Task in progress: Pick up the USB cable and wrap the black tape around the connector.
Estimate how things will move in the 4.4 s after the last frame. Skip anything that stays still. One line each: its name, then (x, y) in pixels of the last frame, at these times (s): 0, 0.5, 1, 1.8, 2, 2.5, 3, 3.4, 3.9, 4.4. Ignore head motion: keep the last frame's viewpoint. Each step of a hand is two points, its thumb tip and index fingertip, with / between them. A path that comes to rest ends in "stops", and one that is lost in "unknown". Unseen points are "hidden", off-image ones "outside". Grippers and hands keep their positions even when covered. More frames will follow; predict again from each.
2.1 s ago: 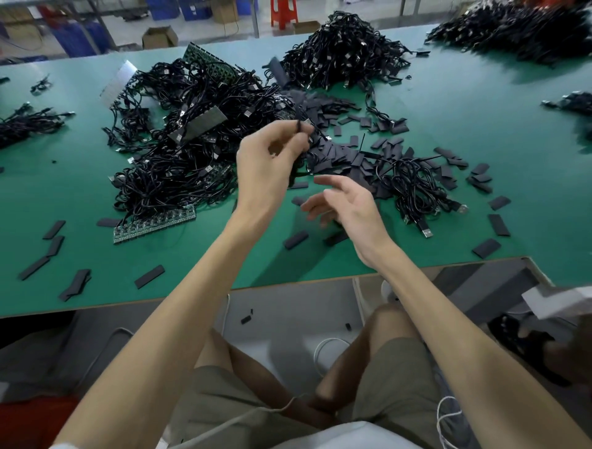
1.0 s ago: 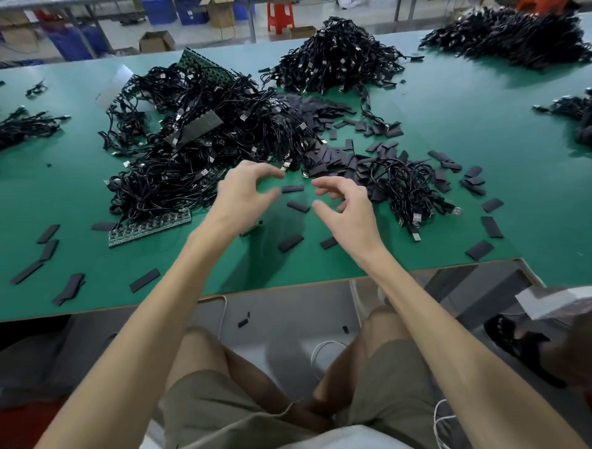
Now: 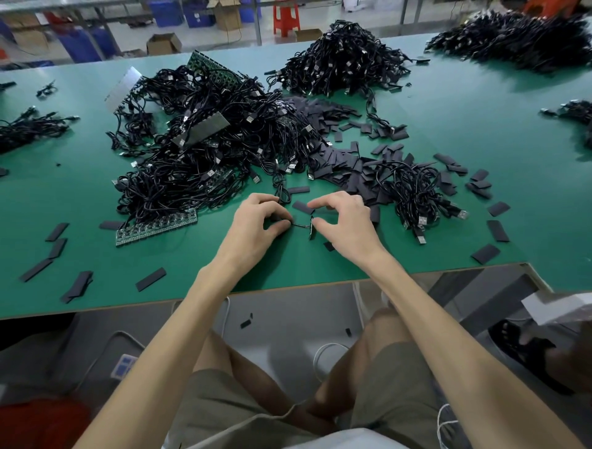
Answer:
black USB cable with small circuit board: (282, 208) (278, 202) (281, 199) (268, 200) stops
flat black tape sleeve: hidden hidden hidden hidden hidden (348, 198) (312, 208) (308, 209) (303, 219) (306, 219)
left hand: (287, 224)/(292, 221) (283, 213)/(287, 212) (289, 219)/(305, 205) (277, 212)/(277, 209) (278, 214)/(278, 211) (282, 213)/(282, 210) (281, 209)/(282, 204) (281, 210)/(283, 207) (270, 214)/(281, 211) (279, 216)/(285, 215)
right hand: (314, 217)/(309, 204) (312, 207)/(309, 207) (302, 213)/(304, 216) (332, 213)/(328, 201) (327, 212)/(324, 204) (332, 194)/(329, 199) (312, 209)/(308, 199) (315, 209)/(307, 207) (307, 220)/(297, 213) (298, 223)/(297, 214)

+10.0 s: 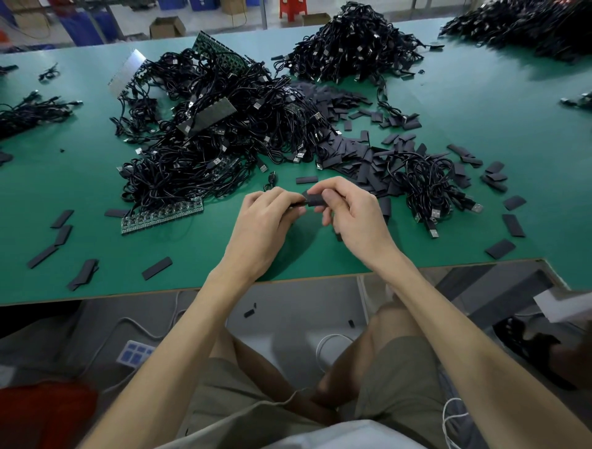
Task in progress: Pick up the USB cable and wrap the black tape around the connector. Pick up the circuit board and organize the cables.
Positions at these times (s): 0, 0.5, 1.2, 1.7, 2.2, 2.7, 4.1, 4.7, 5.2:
black USB cable with small circuit board: (272, 185) (297, 184) (407, 136) (420, 174) hidden hidden hidden hidden hidden
flat black tape sleeve: (315, 199) (333, 179) (464, 154) hidden hidden hidden hidden hidden hidden
silver-backed circuit board strip with cables: (162, 215) (162, 215) (162, 215) (162, 215) (162, 215) (162, 215) (199, 177) (255, 112) (260, 112)
left hand: (300, 207)/(299, 203) (289, 190)/(294, 185) (408, 129)/(414, 134) (405, 153)/(397, 160) (242, 174)/(247, 164) (224, 202)/(201, 188) (202, 180)/(186, 182) (263, 94)/(257, 111) (264, 96)/(274, 106)
right hand: (326, 192)/(312, 194) (344, 174)/(339, 172) (327, 207)/(321, 208) (334, 215)/(338, 218) (320, 201)/(318, 191) (320, 203)/(319, 191) (320, 208)/(315, 200) (321, 206)/(316, 199) (315, 195)/(313, 194)

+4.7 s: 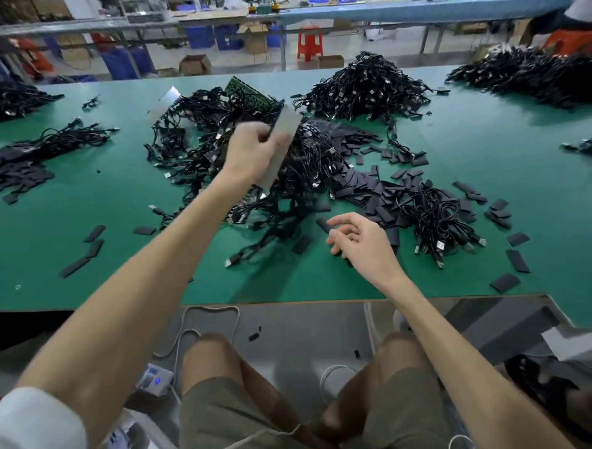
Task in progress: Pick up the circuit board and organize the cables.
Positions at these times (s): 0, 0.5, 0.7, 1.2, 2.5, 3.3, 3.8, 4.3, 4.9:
silver-backed circuit board strip with cables: (279, 148) (284, 148) (260, 102) (279, 204) (308, 235) (303, 219) (306, 225) (302, 228) (299, 230)
left hand: (286, 132)/(280, 146) (287, 134)/(295, 142) (258, 101)/(275, 97) (281, 200)/(279, 200) (323, 243)/(317, 232) (326, 213)/(322, 218) (335, 230)/(337, 210) (330, 231)/(325, 218) (328, 226)/(323, 224)
right hand: (333, 232)/(329, 226) (328, 222)/(326, 220) (336, 217)/(335, 211) (369, 224)/(371, 198) (346, 218)/(340, 217) (358, 202)/(344, 222) (346, 221)/(347, 206) (337, 230)/(333, 218) (333, 229)/(337, 230)

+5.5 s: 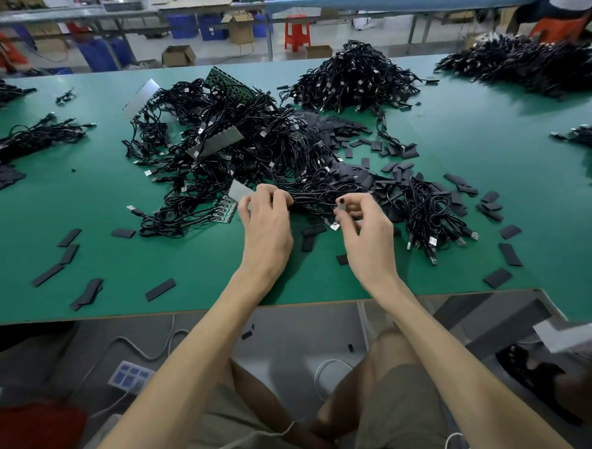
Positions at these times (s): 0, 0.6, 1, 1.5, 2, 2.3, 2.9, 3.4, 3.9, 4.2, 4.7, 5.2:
silver-backed circuit board strip with cables: (254, 201) (247, 203) (240, 216) (241, 220) (240, 228) (240, 228) (243, 229) (243, 231) (243, 232) (246, 232) (241, 230) (242, 236)
black USB cable with small circuit board: (331, 203) (340, 200) (328, 219) (317, 212) (319, 216) (324, 212) (325, 210) (329, 215) (331, 212) (345, 206) (333, 208) (337, 205)
left hand: (271, 225)/(284, 206) (260, 232)/(279, 198) (293, 208)/(298, 206) (298, 209)/(301, 207) (297, 207)/(299, 206) (304, 212)/(305, 209) (315, 220)/(312, 216) (313, 212)/(309, 213) (316, 216)/(312, 215) (310, 217)/(309, 211) (291, 204)/(296, 198) (309, 213)/(308, 206)
right hand: (341, 210)/(338, 203) (351, 208)/(350, 200) (321, 227)/(324, 214) (320, 219)/(320, 222) (315, 230)/(328, 217) (322, 224)/(334, 195) (323, 221)/(343, 190) (332, 220)/(343, 188) (333, 215)/(345, 181) (354, 206)/(365, 179) (344, 213)/(339, 194) (348, 209)/(344, 190)

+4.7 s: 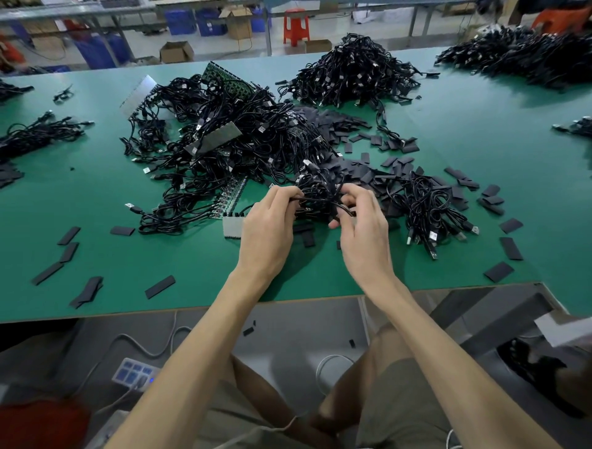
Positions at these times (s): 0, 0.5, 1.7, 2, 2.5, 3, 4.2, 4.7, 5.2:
silver-backed circuit board strip with cables: (240, 227) (242, 233) (239, 231) (235, 230) (237, 229) (229, 230) (201, 230) stops
black USB cable with small circuit board: (333, 204) (337, 200) (341, 200) (343, 198) (345, 205) (344, 213) (317, 208) (321, 218) (323, 216)
left hand: (291, 200)/(296, 194) (309, 209)/(308, 202) (309, 215)/(309, 184) (280, 211)/(294, 193) (284, 221)/(310, 188) (304, 218)/(314, 202) (298, 207)/(293, 194) (318, 207)/(313, 214) (328, 220)/(327, 208)
right hand: (344, 209)/(339, 189) (348, 204)/(345, 185) (366, 192)/(365, 183) (379, 189)/(374, 181) (381, 190)/(370, 190) (392, 194)/(379, 191) (356, 197)/(354, 195) (334, 207)/(341, 202) (337, 215)/(340, 202)

